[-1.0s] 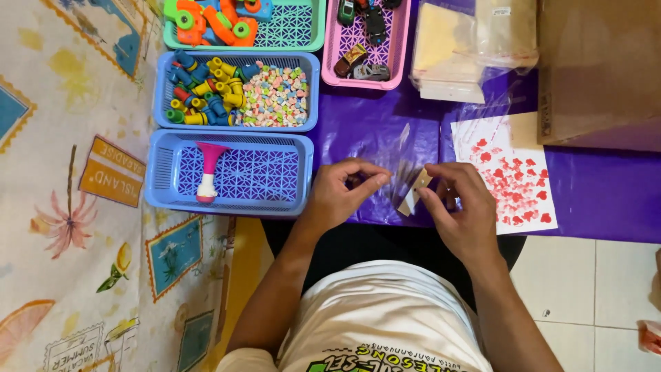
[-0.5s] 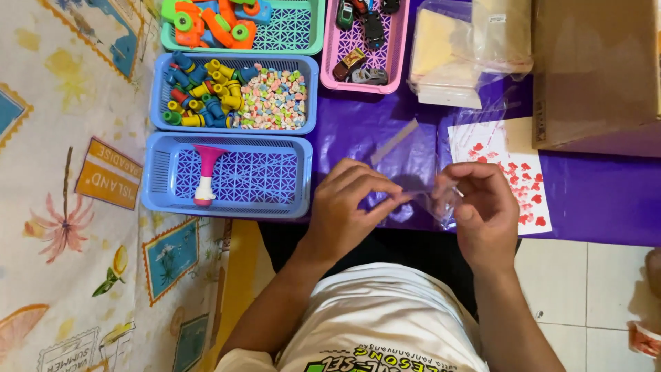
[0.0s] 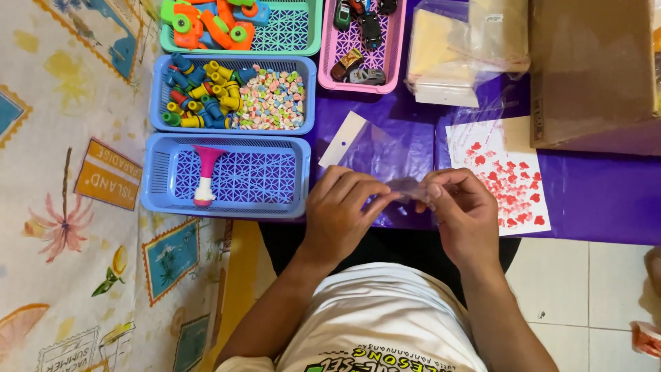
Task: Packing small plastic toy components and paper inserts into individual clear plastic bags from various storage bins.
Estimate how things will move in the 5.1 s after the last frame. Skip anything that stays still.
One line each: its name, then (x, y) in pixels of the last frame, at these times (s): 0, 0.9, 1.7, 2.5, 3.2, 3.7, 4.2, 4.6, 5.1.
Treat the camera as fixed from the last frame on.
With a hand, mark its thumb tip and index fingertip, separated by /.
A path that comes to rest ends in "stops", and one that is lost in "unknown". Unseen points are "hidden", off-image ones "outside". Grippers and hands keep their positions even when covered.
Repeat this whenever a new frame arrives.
red toy finger skateboard: hidden hidden hidden outside (401, 183) (403, 195) (402, 194) (406, 200) (413, 202)
left hand: (397, 187)/(387, 188) (377, 182)/(378, 167) (296, 125)/(298, 104) (296, 126)/(297, 107) (392, 198)/(386, 177) (404, 218)/(398, 194) (391, 200)/(399, 189) (381, 197)/(399, 189) (400, 205)/(411, 184)
right hand: (432, 191)/(432, 184) (419, 145)/(410, 126) outside outside (427, 187)/(423, 165) (413, 202)/(426, 187) (429, 201)/(422, 188) (423, 210)/(417, 189) (437, 199)/(424, 195)

